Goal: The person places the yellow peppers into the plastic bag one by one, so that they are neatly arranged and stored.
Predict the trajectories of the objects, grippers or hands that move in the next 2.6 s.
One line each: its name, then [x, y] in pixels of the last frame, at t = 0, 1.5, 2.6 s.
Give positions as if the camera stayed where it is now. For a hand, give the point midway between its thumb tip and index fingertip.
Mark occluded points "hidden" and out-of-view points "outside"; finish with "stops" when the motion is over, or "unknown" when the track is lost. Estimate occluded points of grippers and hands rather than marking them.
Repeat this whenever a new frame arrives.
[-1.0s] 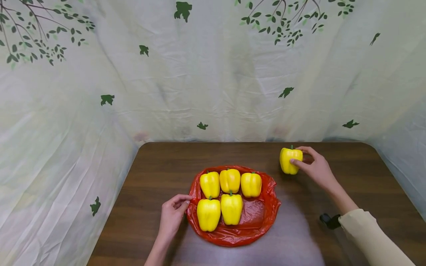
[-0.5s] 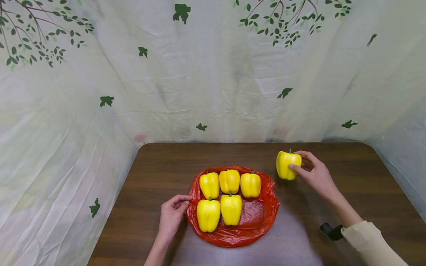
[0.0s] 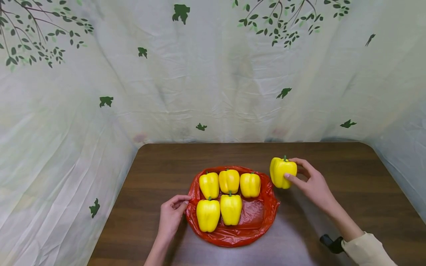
yellow bell pepper: [283, 172] [260, 205] [254, 210]
right hand: [280, 167] [256, 197] [248, 203]

